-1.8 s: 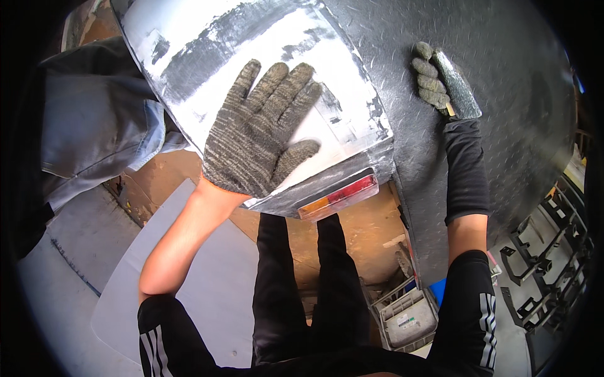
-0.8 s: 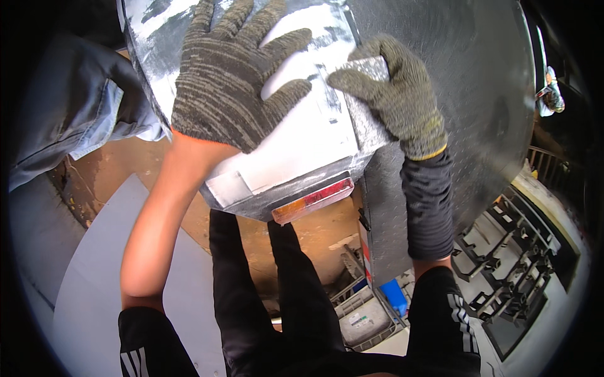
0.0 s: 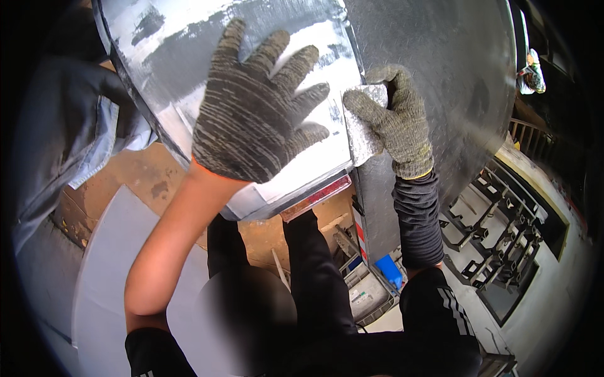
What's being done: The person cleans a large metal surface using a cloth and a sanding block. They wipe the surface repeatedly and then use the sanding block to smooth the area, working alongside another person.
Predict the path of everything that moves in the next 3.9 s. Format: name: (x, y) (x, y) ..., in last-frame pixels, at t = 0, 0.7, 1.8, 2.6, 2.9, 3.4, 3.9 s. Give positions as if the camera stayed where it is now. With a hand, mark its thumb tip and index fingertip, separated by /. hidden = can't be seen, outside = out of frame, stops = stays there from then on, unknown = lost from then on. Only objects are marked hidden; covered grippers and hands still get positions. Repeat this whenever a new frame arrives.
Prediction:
yellow sanding block wrapped in sandpaper: (364, 123) (344, 92) (348, 119) (329, 101) (341, 123) (337, 109) (335, 104)
left hand: (316, 127)/(317, 87) (303, 124)/(289, 87) (306, 127)/(291, 85) (296, 137)/(289, 86) (295, 145)/(301, 85) (302, 155)/(295, 82) (298, 147)/(289, 69)
right hand: (347, 100)/(366, 81) (315, 82)/(358, 37) (327, 94)/(378, 40) (312, 80)/(364, 18) (331, 91)/(374, 35) (322, 81)/(366, 24) (323, 60)/(363, 14)

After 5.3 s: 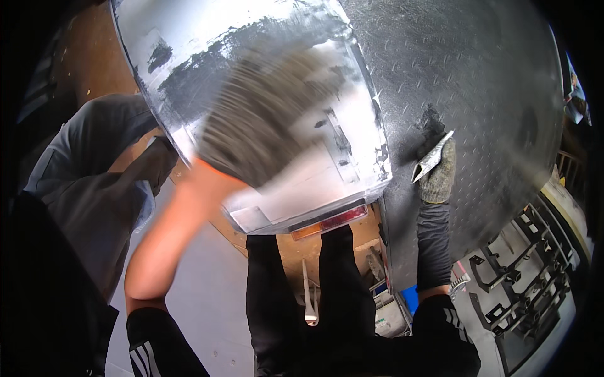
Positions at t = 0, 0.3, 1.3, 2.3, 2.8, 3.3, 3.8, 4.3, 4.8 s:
yellow sanding block wrapped in sandpaper: (432, 156) (428, 160) (424, 156) (408, 152) (376, 286) (361, 277) (343, 266) (319, 309) (238, 358)
left hand: (308, 118)/(317, 62) (232, 98)/(231, 40) (302, 164)/(319, 112) (309, 169)/(318, 120) (28, 214)/(34, 157) (196, 248)/(193, 200) unknown
right hand: (448, 147)/(442, 133) (429, 151)/(429, 139) (441, 148)/(437, 132) (427, 150)/(426, 141) (393, 282)/(390, 278) (322, 297)/(317, 293) (363, 275)/(362, 269) (336, 312)/(333, 309) (249, 354)/(251, 354)

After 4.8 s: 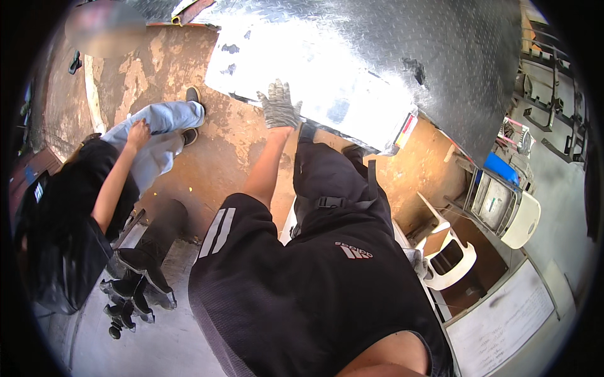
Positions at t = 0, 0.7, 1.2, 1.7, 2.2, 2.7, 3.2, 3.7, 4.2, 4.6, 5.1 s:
yellow sanding block wrapped in sandpaper: (413, 260) (405, 254) (401, 253) (399, 252) (401, 251) (424, 195) (287, 79) (269, 84) (267, 75) (278, 83) (290, 86)
left hand: (299, 101)/(284, 82) (278, 99)/(269, 83) (281, 99)/(276, 81) (283, 102)/(277, 83) (276, 103)/(268, 83) (286, 107)/(270, 88) (289, 106)/(281, 106) (308, 110)/(294, 104) (309, 108)/(295, 103) stops
right hand: (418, 251)/(419, 252) (412, 244)/(412, 246) (409, 243)/(409, 245) (410, 244)/(410, 246) (411, 243)/(411, 246) (434, 189)/(435, 187) (279, 88)/(271, 75) (258, 96)/(245, 78) (259, 81)/(247, 64) (260, 86)/(251, 66) (278, 91)/(270, 71)

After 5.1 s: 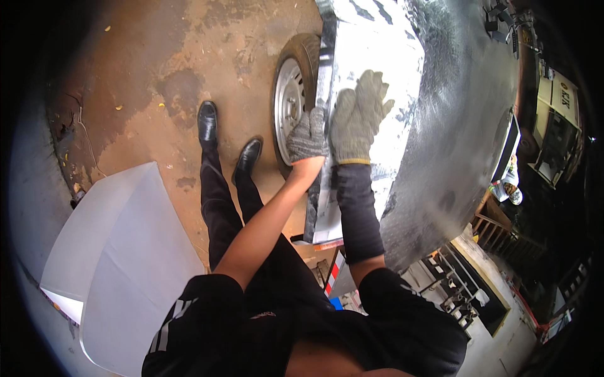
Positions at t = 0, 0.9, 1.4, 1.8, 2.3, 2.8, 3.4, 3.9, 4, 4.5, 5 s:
yellow sanding block wrapped in sandpaper: (359, 102) (361, 112) (388, 128) (387, 128) (386, 129) (385, 129) (383, 127) (379, 137) (380, 142) (347, 203) (350, 243)
left hand: (317, 125)/(316, 110) (333, 113)/(320, 89) (312, 126)/(336, 103) (311, 103)/(338, 81) (296, 138)/(322, 119) (299, 142)/(324, 119) (297, 138)/(323, 117) (296, 72)/(312, 44) (266, 48)/(265, 18) (133, 179)/(132, 183) (145, 85)/(139, 93)
right hand: (346, 87)/(373, 70) (362, 114)/(377, 97) (379, 130)/(401, 122) (369, 128)/(400, 123) (355, 127)/(399, 123) (356, 125)/(398, 123) (355, 125)/(396, 122) (366, 127)/(391, 121) (373, 130)/(391, 123) (349, 200)/(357, 194) (353, 238)/(359, 236)

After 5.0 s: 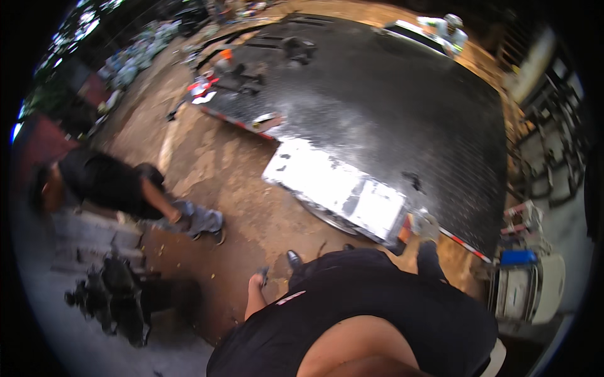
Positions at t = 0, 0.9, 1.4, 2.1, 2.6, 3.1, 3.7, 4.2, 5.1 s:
yellow sanding block wrapped in sandpaper: (418, 223) (397, 228) (385, 230) (365, 198) (382, 207) (378, 209) (359, 183) (355, 188) (372, 221)
left hand: (263, 265)/(264, 271) (240, 164)/(246, 159) (290, 158)/(288, 157) (298, 163)/(295, 156) (291, 160)/(294, 154) (295, 160)/(296, 154) (297, 164)/(298, 157) (298, 163)/(301, 157) (285, 163)/(294, 161)
right hand: (414, 220)/(417, 215) (398, 222)/(403, 217) (382, 221)/(395, 223) (355, 197)/(361, 190) (373, 200)/(381, 195) (368, 203)/(376, 195) (350, 172)/(360, 168) (347, 188)/(357, 182) (364, 211)/(375, 209)

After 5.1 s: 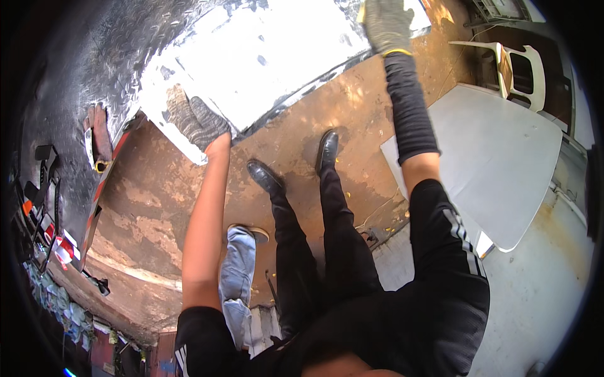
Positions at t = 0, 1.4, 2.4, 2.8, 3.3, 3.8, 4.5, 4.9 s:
yellow sanding block wrapped in sandpaper: (379, 13) (276, 60) outside outside (405, 25) stops
left hand: (176, 125)/(178, 103) (177, 118)/(169, 110) (193, 108)/(177, 108) (197, 105)/(181, 104) (191, 109)/(176, 108) (188, 112)/(172, 111) (186, 118)/(168, 116) (188, 112)/(172, 112)
right hand: (349, 12)/outside (266, 70)/(255, 44) outside outside (399, 17)/(414, 8) (402, 18)/(417, 8) (391, 14)/(410, 5) (402, 20)/(414, 11)

